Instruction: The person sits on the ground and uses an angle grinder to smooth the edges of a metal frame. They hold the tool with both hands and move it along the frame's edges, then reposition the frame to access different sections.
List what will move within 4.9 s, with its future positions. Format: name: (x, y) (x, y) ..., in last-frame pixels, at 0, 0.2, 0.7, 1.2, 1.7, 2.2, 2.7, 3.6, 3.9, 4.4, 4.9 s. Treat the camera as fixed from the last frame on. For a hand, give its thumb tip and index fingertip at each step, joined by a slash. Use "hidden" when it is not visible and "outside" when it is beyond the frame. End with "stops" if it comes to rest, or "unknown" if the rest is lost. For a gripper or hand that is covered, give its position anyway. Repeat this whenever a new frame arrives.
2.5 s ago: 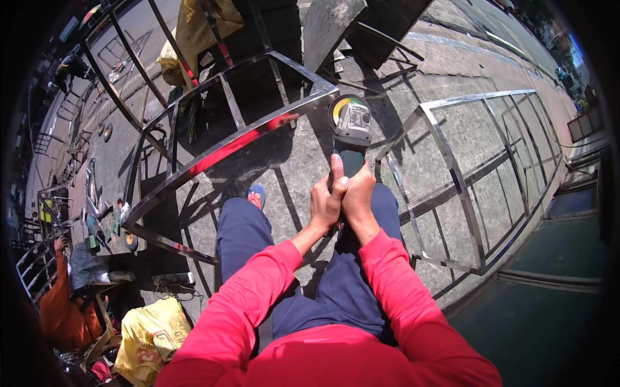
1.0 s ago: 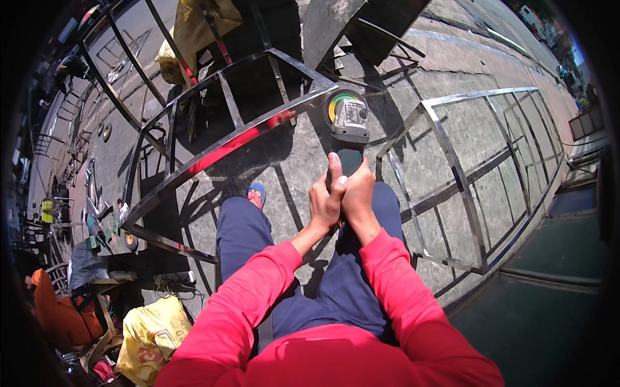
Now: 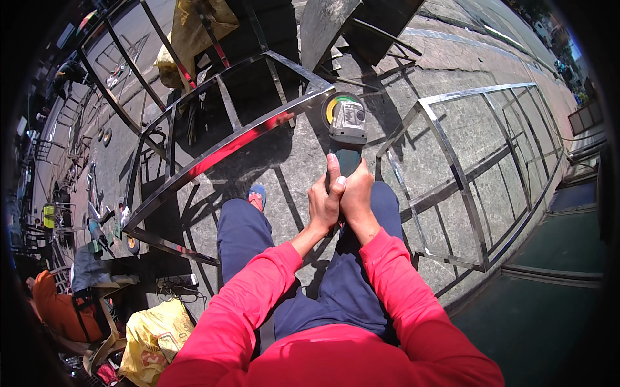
left hand: (342, 177)/(338, 178) (344, 177)/(338, 179) (344, 177)/(335, 180) (345, 177)/(330, 185) (342, 175)/(318, 180) (346, 171)/(318, 179) (350, 171)/(321, 179) (342, 180)/(318, 185) (342, 179)/(320, 184) stops
right hand: (329, 158)/(346, 163) (332, 158)/(344, 161) (332, 157)/(344, 159) (329, 158)/(340, 171) (327, 153)/(327, 172) (332, 147)/(329, 166) (334, 148)/(331, 167) (326, 156)/(327, 174) stops

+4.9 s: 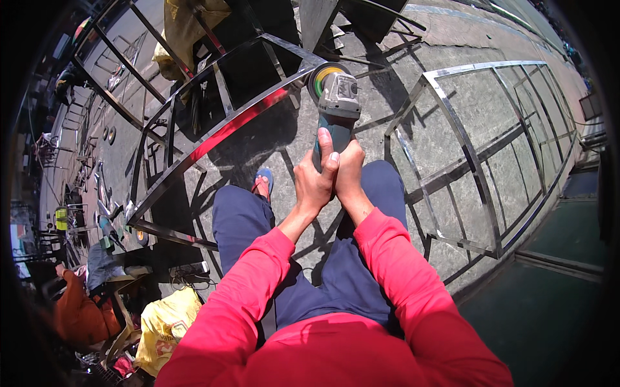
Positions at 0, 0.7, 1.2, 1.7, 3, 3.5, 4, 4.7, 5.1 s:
teal and silver angle grinder: (337, 117) (338, 123) (343, 124) (348, 121) (351, 114) (352, 112) (350, 115) (341, 128) (341, 125)
left hand: (338, 156)/(323, 162) (340, 158)/(325, 164) (345, 158)/(329, 164) (342, 157)/(338, 159) (347, 151)/(332, 153) (350, 148)/(331, 152) (347, 151)/(327, 154) (334, 163)/(321, 166) (336, 162)/(325, 164)
right hand: (325, 136)/(331, 152) (325, 137)/(331, 150) (330, 138)/(336, 154) (331, 136)/(344, 140) (336, 125)/(339, 147) (335, 122)/(338, 142) (332, 128)/(338, 144) (323, 142)/(332, 154) (323, 141)/(332, 152)

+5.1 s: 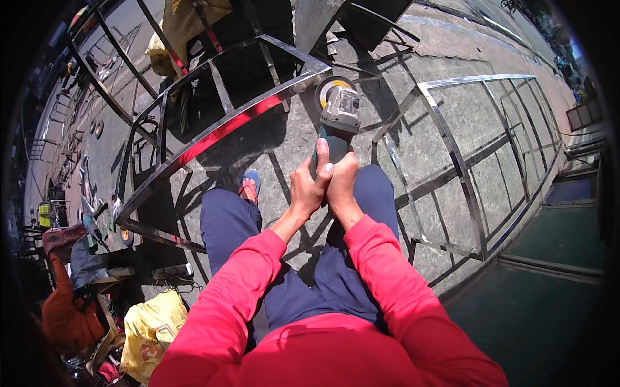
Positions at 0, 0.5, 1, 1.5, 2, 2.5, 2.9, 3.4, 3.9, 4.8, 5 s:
teal and silver angle grinder: (337, 130) (338, 131) (340, 129) (340, 129) (343, 126) (342, 128) (341, 125) (355, 123) (345, 122) (330, 125) (329, 126)
left hand: (333, 166)/(319, 168) (334, 166)/(320, 169) (336, 165)/(319, 169) (338, 166)/(319, 170) (342, 164)/(323, 165) (341, 162)/(320, 165) (340, 160)/(319, 165) (349, 160)/(319, 162) (337, 157)/(316, 158) (319, 156)/(305, 164) (320, 157)/(306, 163)
right hand: (320, 144)/(327, 156) (319, 145)/(329, 156) (323, 144)/(331, 157) (322, 145)/(333, 157) (328, 139)/(334, 151) (329, 138)/(332, 151) (326, 136)/(332, 149) (337, 132)/(340, 151) (328, 131)/(336, 151) (312, 134)/(318, 150) (310, 134)/(318, 155)

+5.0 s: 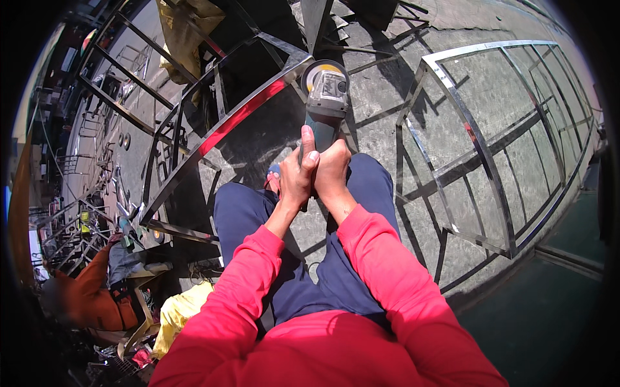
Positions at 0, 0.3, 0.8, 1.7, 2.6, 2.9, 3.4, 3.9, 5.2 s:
left hand: (315, 150)/(310, 156) (319, 151)/(314, 154) (319, 151)/(315, 157) (322, 153)/(314, 158) (327, 149)/(318, 154) stops
right hand: (303, 127)/(319, 147) (306, 131)/(325, 140) (308, 130)/(320, 145) (308, 131)/(322, 142) (313, 127)/(325, 142) (314, 128)/(326, 140) (318, 133)/(328, 144) (313, 133)/(333, 146) (312, 129)/(323, 144)

